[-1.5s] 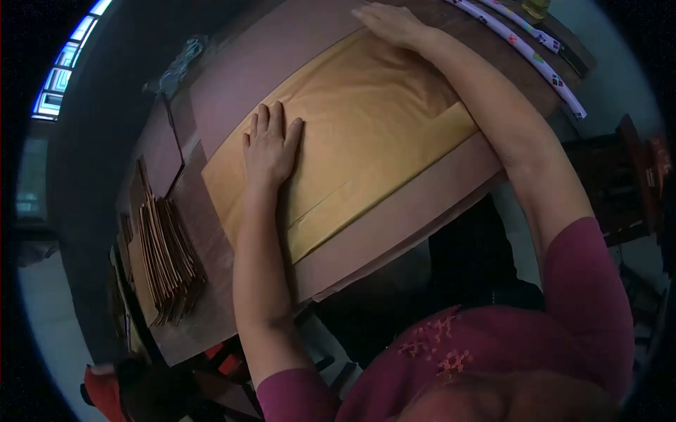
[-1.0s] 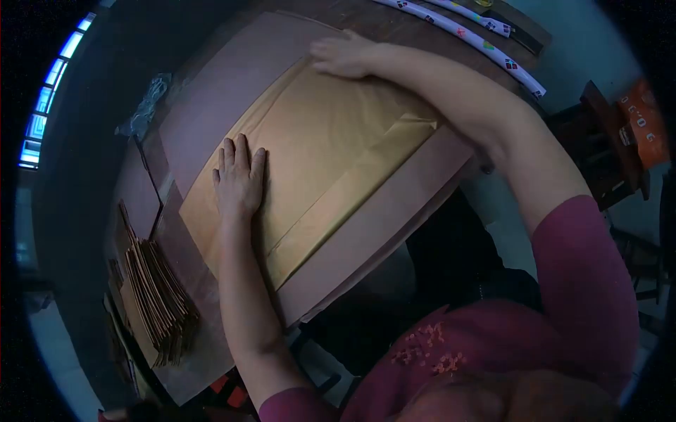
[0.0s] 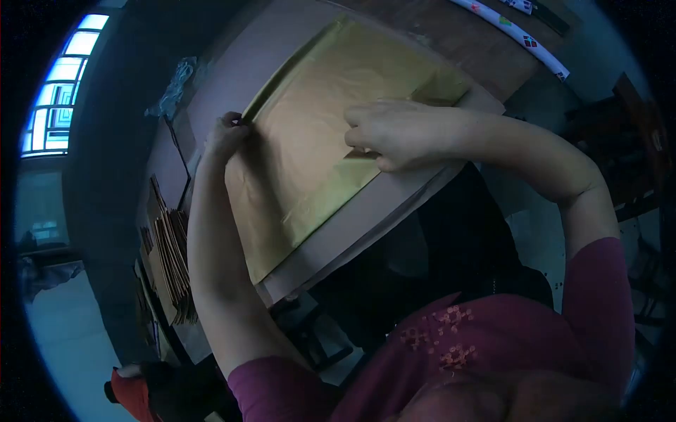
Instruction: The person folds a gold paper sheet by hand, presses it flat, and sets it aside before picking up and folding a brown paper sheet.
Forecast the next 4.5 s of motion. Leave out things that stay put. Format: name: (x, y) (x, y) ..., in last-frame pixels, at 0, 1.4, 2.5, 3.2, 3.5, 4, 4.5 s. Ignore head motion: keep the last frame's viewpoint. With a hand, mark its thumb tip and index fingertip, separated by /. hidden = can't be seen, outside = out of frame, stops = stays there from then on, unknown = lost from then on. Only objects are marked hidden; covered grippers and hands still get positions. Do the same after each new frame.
gold paper sheet: (317, 142) (329, 169) (331, 179) (330, 164) (340, 175) (331, 183) (334, 178)
long white patterned tube: (503, 23) outside (340, 123) (347, 95) (352, 92) (441, 26) (441, 26)
left hand: (243, 128)/(241, 119) (254, 208)/(255, 208) (257, 214)/(257, 211) (255, 219)/(254, 217) (256, 224)/(252, 218) (248, 242)/(241, 219) (267, 257)/(263, 239)
right hand: (381, 155)/(363, 147) (469, 4)/outside (389, 139)/(382, 117) (417, 92)/(399, 75) (429, 90)/(389, 66) (445, 182)/(420, 182) (447, 150)/(427, 137)

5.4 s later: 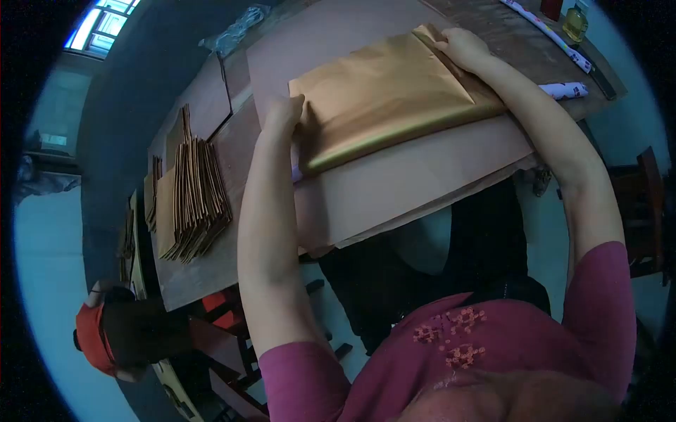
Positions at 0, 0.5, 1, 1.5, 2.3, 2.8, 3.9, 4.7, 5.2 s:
gold paper sheet: (386, 100) (401, 95) (409, 84) (487, 107) (484, 148) (443, 138) (394, 131) (425, 144) (384, 118)
long white patterned tube: (560, 92) (560, 92) (560, 92) (560, 92) (560, 92) (560, 92) (560, 92) (514, 87) (507, 90)
left hand: (303, 99)/(291, 107) (310, 77)/(306, 88) (265, 75)/(272, 66) (236, 141)/(235, 114) (236, 123)/(238, 99) (230, 125)/(239, 102) (220, 125)/(227, 104) (222, 125)/(223, 98) (229, 87)/(235, 75)
right hand: (436, 43)/(444, 42) (440, 44)/(448, 43) (448, 34)/(460, 40) (537, 61)/(526, 14) (559, 70)/(547, 43) (532, 45)/(516, 27) (512, 21)/(492, 6) (507, 42)/(493, 26) (463, 20)/(451, 7)

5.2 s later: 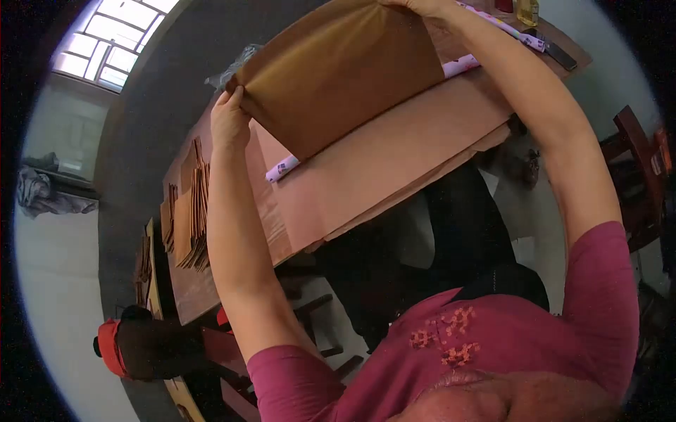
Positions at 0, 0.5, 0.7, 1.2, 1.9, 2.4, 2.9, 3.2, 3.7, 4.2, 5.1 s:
gold paper sheet: (338, 72) (377, 156) (373, 180) (372, 182) (389, 171) (394, 167) (382, 171) (383, 179) stops
long white patterned tube: (456, 66) (445, 94) (439, 100) (429, 96) (429, 96) (431, 93) (522, 95) (633, 132) (448, 190) (408, 206) (438, 204)
left hand: (238, 85)/(242, 79) (292, 202)/(298, 190) (318, 235)/(327, 228) (313, 245)/(313, 214) (393, 193)/(392, 164) (398, 198)/(393, 166) (397, 199)/(391, 165) (398, 199)/(392, 165) (391, 191)/(383, 156) (377, 183)/(375, 172) (375, 185)/(375, 174)
right hand: (375, 5)/(368, 2) (447, 135)/(442, 131) (448, 179)/(443, 176) (443, 178)/(435, 174) (468, 143)/(449, 135) (455, 85)/(445, 75) (599, 106)/(594, 90) unknown

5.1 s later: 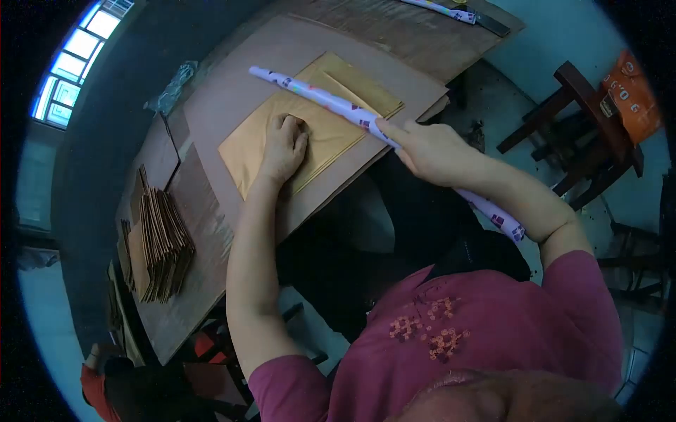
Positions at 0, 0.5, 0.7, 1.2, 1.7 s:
long white patterned tube: (372, 123) (385, 118) (395, 102) (353, 139) (323, 179)
left hand: (303, 132)/(301, 123) (303, 133)/(300, 122) (306, 133)/(299, 122) (267, 159)/(259, 155) (254, 197)/(252, 193)
right hand: (404, 151)/(384, 121) (410, 142)/(392, 117) (419, 132)/(402, 105) (388, 166)/(366, 139) (365, 207)/(340, 176)

